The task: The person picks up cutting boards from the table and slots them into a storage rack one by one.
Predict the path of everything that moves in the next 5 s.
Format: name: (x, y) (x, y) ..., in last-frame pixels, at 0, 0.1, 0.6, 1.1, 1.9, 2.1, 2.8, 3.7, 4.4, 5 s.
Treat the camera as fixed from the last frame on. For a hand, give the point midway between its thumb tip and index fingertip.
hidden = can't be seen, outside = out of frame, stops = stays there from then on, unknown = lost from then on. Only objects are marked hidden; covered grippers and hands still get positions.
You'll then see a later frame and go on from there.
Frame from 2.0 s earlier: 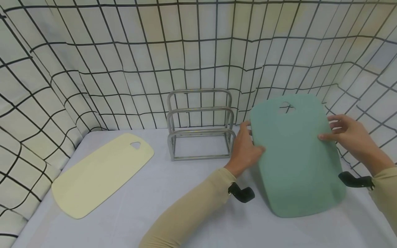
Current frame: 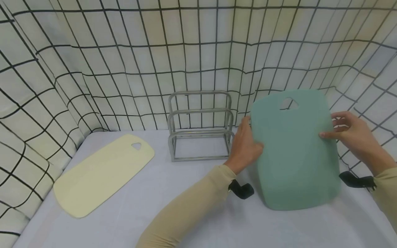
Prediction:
green cutting board: (295, 149) (295, 149) (294, 146) (295, 144) (293, 140) (293, 140) (294, 137) (295, 134) (295, 131) (295, 128)
left hand: (246, 129) (246, 129) (246, 127) (246, 125) (245, 123) (245, 122) (245, 120) (245, 118) (246, 116) (244, 114)
right hand: (317, 122) (317, 122) (317, 120) (318, 118) (319, 117) (319, 116) (321, 116) (323, 114) (324, 113) (320, 113)

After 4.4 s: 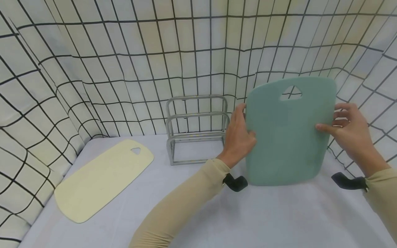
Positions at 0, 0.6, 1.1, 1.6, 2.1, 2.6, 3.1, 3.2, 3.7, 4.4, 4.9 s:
green cutting board: (288, 132) (288, 129) (288, 127) (289, 126) (289, 124) (290, 125) (290, 125) (291, 125) (293, 125) stops
right hand: (316, 114) (312, 113) (313, 112) (314, 113) (314, 113) (315, 114) (317, 115) (317, 116) (320, 117) (323, 119) (324, 120)

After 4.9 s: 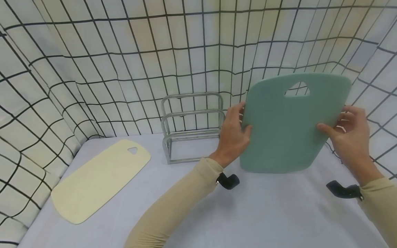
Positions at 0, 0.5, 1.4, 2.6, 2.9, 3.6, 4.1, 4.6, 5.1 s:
green cutting board: (290, 122) (288, 122) (284, 120) (282, 115) (283, 113) (281, 112) stops
left hand: (240, 114) (238, 115) (233, 114) (233, 109) stops
right hand: (319, 115) (317, 114) (312, 114) (310, 111) (310, 109) (308, 108) (307, 109) stops

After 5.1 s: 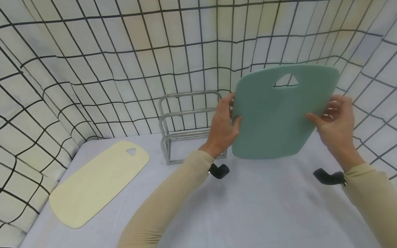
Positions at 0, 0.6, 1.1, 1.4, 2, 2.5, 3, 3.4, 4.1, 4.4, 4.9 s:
green cutting board: (280, 110) (279, 109) (277, 110) (278, 108) (278, 104) (279, 101) (281, 98) (281, 97) (280, 96) stops
left hand: (231, 106) (230, 107) (228, 106) (227, 104) (227, 102) (227, 98) (227, 95) (228, 94) (228, 92) stops
right hand: (307, 105) (306, 105) (305, 105) (307, 102) (308, 99) (309, 94) (311, 92) (311, 92) (310, 90) stops

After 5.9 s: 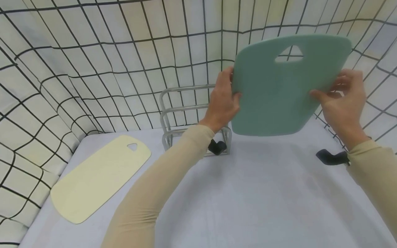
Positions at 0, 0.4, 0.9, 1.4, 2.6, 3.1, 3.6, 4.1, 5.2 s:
green cutting board: (283, 85) (282, 83) (282, 80) (282, 78) (278, 74) (275, 73) (272, 73) (270, 73) (268, 74)
left hand: (230, 81) (229, 80) (228, 77) (229, 75) (224, 71) (222, 70) (219, 70) (218, 71) (215, 71)
right hand: (314, 80) (313, 78) (313, 75) (313, 73) (307, 69) (304, 67) (301, 67) (299, 67) (297, 68)

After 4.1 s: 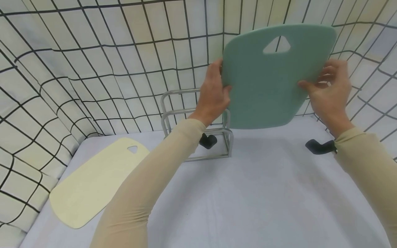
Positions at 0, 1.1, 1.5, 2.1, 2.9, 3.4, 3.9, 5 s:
green cutting board: (272, 76) (270, 76) (267, 77) (263, 77) (260, 77) (255, 77) (251, 77) (243, 76)
left hand: (220, 73) (217, 74) (214, 74) (211, 74) (207, 74) (202, 74) (198, 74) (190, 74)
right hand: (301, 70) (299, 70) (296, 70) (293, 70) (289, 71) (284, 71) (280, 70) (272, 69)

